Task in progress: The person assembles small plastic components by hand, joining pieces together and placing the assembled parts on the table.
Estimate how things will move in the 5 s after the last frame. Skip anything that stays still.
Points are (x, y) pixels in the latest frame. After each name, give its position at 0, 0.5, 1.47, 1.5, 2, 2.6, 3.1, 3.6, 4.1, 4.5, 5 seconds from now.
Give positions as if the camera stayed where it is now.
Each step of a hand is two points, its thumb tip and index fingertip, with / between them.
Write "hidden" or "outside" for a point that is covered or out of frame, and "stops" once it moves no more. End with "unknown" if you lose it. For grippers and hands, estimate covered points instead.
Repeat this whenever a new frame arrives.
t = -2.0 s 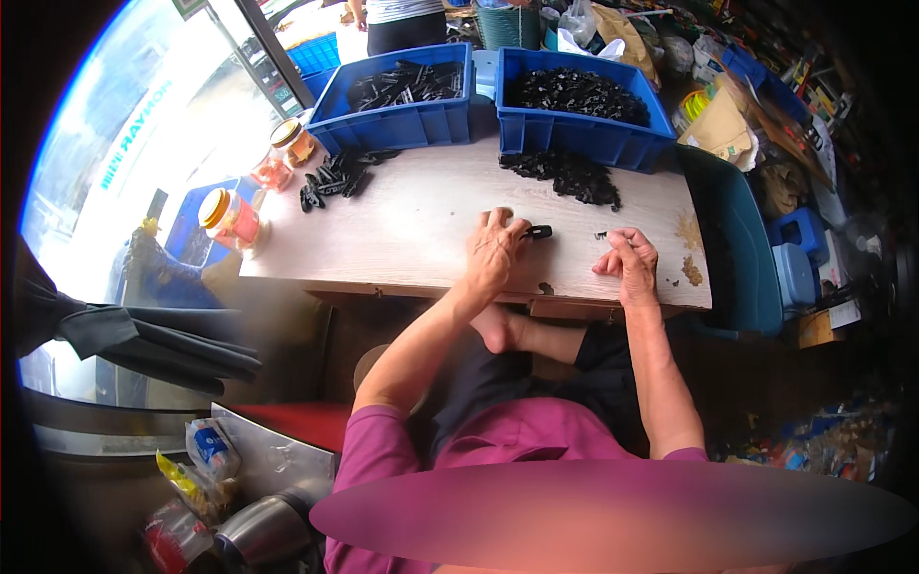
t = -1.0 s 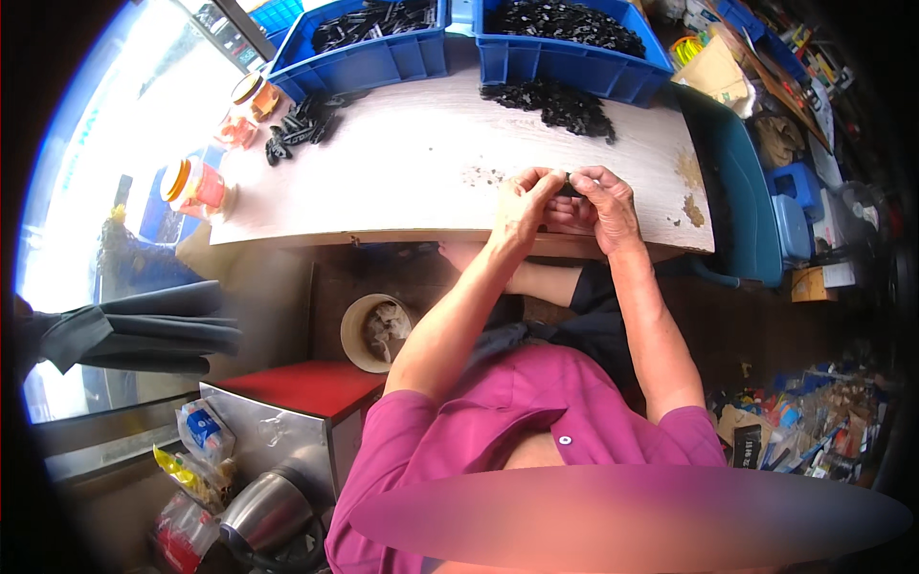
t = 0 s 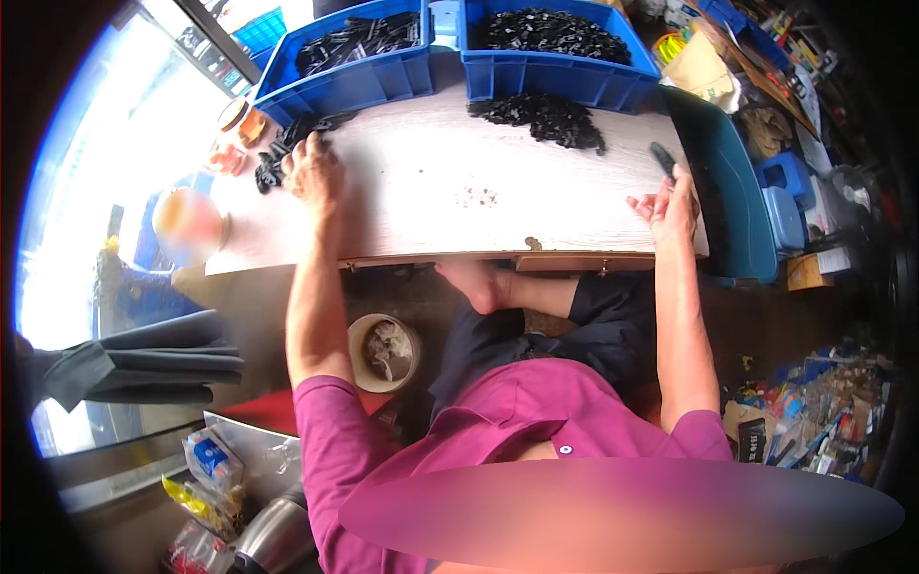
black oblong plastic housing: hidden (359, 148) (415, 155) (415, 155) (415, 155) (424, 150) (526, 191) (525, 192) (536, 202) (543, 191) (545, 188)
small black plastic insert: hidden (602, 153) (569, 173) (568, 174) (546, 188) (548, 179) (539, 181) hidden hidden hidden hidden
left hand: (328, 152)/(313, 135) (362, 150)/(351, 145) (557, 176)/(556, 180) (569, 176)/(566, 181) (535, 182)/(542, 184) (423, 162)/(417, 147) (538, 196)/(532, 182) (534, 187)/(534, 186) (527, 188)/(531, 190) (423, 145)/(400, 128) (342, 138)/(334, 127)
right hand: (676, 167)/(663, 189) (609, 151)/(614, 157) (578, 184)/(582, 187) (571, 190)/(574, 193) (551, 192)/(555, 187) (562, 182)/(559, 181) (554, 182)/(551, 181) (549, 185)/(548, 184) (539, 186)/(546, 204) (563, 182)/(569, 203) (565, 180)/(573, 201)

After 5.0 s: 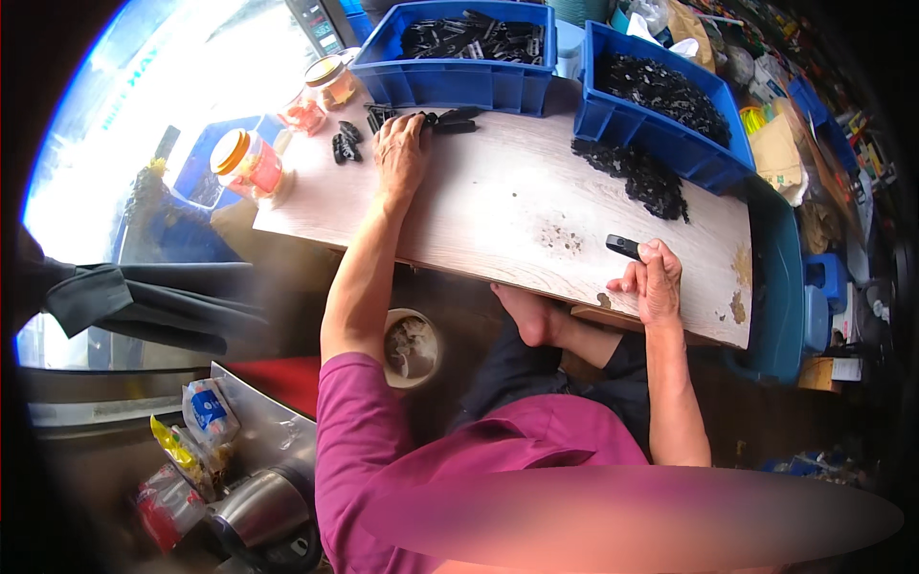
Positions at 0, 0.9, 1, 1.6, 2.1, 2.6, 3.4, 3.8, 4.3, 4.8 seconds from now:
black oblong plastic housing: hidden (525, 182) (523, 185) (523, 185) (523, 185) (530, 185) (616, 249) (620, 252) (621, 261) (688, 243)
left hand: (429, 133)/(423, 118) (518, 190)/(514, 168) (520, 192)/(514, 167) (634, 243)/(639, 227) (617, 225)/(618, 230) (544, 193)/(523, 176) (623, 255)/(620, 241) (631, 253)/(630, 252) (615, 246)/(617, 247) (622, 190)/(625, 173)
right hand: (645, 244)/(646, 265) (692, 217)/(693, 222) (684, 215)/(686, 220) (648, 240)/(643, 252) (639, 238)/(635, 237) (640, 240)/(639, 239) (646, 245)/(643, 242) (642, 248)/(640, 245) (626, 247)/(627, 265) (702, 244)/(690, 253)

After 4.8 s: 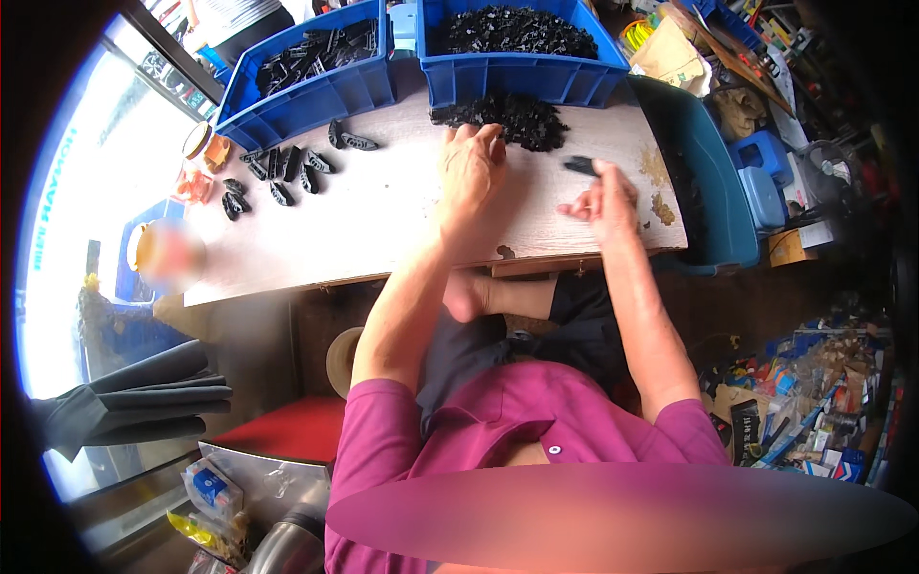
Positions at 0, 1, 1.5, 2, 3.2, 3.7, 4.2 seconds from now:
black oblong plastic housing: (359, 142) (359, 142) (359, 142) (359, 142) (427, 169) (448, 180) (471, 190)
small black plastic insert: hidden hidden (511, 161) (531, 182) (537, 176) stops
left hand: (498, 140)/(495, 123) (491, 158)/(495, 148) (499, 167)/(500, 169) (489, 184)/(485, 168) (426, 182)/(419, 175) (464, 191)/(457, 186) (467, 202)/(460, 187)
right hand: (598, 162)/(590, 175) (584, 163)/(587, 175) (546, 168)/(546, 169) (543, 178)/(541, 180) (550, 172)/(548, 174) stops

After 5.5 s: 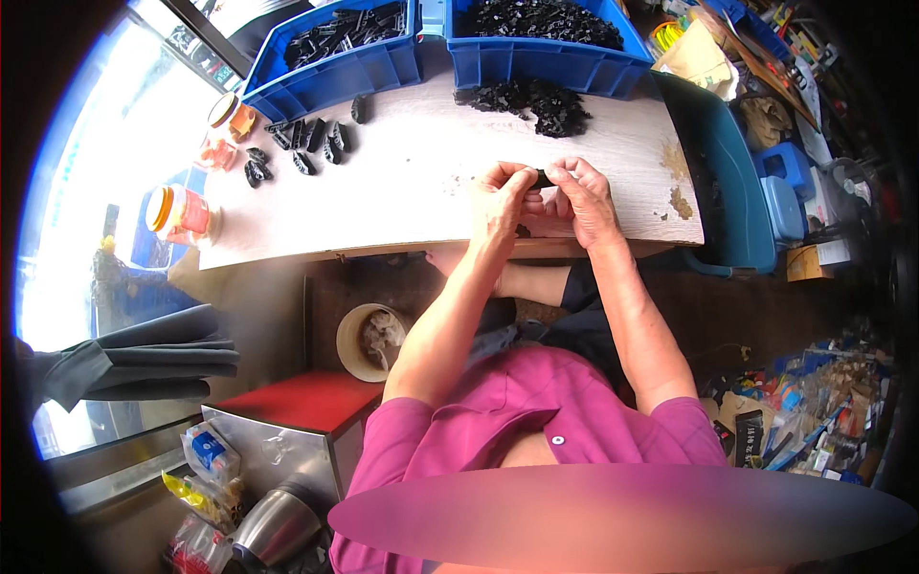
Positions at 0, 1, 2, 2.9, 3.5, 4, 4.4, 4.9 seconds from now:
black oblong plastic housing: (541, 179) (675, 153) hidden hidden hidden hidden hidden hidden
black oblong plastic housing: (359, 109) (359, 109) hidden (453, 137) (481, 158) (503, 176) (536, 177) (540, 179)
left hand: (531, 170)/(533, 175) (481, 118)/(482, 114) (356, 100)/(346, 106) (452, 149)/(447, 141) (486, 165)/(480, 160) (489, 177)/(486, 166) (538, 183)/(533, 174) (546, 175)/(546, 176)
right hand: (552, 169)/(552, 173) (689, 151)/(676, 162) (561, 163)/(562, 166) (567, 159)/(565, 163) (568, 162)/(566, 164) (570, 165)/(569, 167) (571, 165)/(568, 165) (561, 170)/(559, 170)

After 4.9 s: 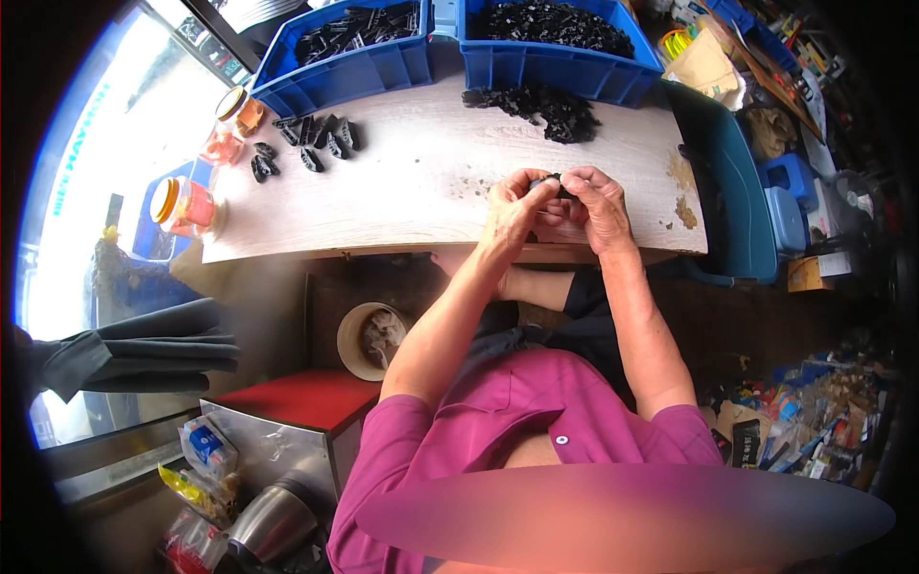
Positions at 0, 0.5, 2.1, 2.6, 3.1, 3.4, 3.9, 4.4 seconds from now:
black oblong plastic housing: (349, 133) (349, 133) (349, 133) (349, 133) (349, 133) (349, 133) (349, 133) (419, 128)
small black plastic insert: hidden hidden hidden hidden (499, 134) (523, 158) (539, 170) (540, 170)
left hand: (555, 181)/(555, 182) (542, 182)/(543, 184) (489, 112)/(483, 102) (492, 130)/(493, 117) (498, 143)/(495, 136) (518, 170)/(517, 156) (485, 161)/(476, 139) (411, 150)/(415, 128)
right hand: (569, 177)/(567, 177) (555, 178)/(561, 199) (631, 157)/(629, 171) (629, 159)/(629, 170) (586, 158)/(586, 163) (546, 165)/(545, 158) (550, 167)/(553, 169) (552, 165)/(556, 170)

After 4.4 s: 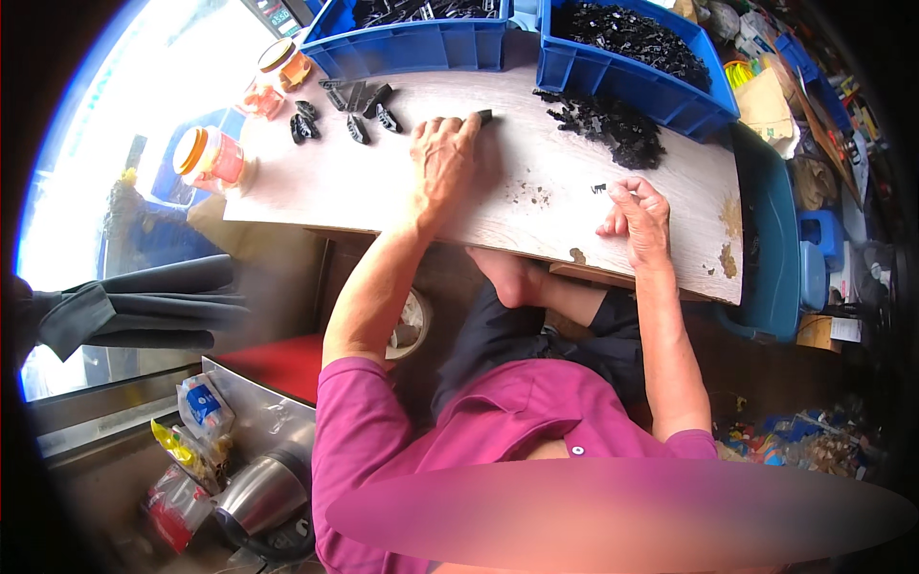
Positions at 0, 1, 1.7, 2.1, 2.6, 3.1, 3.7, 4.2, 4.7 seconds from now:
black oblong plastic housing: (480, 118) (536, 183) (542, 194) (563, 192) (599, 201) (611, 206) (612, 206) (727, 198) hidden
left hand: (467, 138)/(475, 116) (531, 195)/(524, 180) (538, 199)/(535, 185) (559, 202)/(553, 187) (611, 209)/(609, 200) (603, 193)/(603, 195) (603, 186)/(600, 181) (564, 136)/(564, 121) (607, 176)/(611, 179)
right hand: (613, 187)/(615, 191) (615, 187)/(615, 190) (614, 188)/(614, 190) (621, 190)/(619, 191) (624, 199)/(623, 196) (621, 196)/(619, 199) (625, 196)/(622, 209) (739, 199)/(723, 203) (628, 184)/(623, 179)

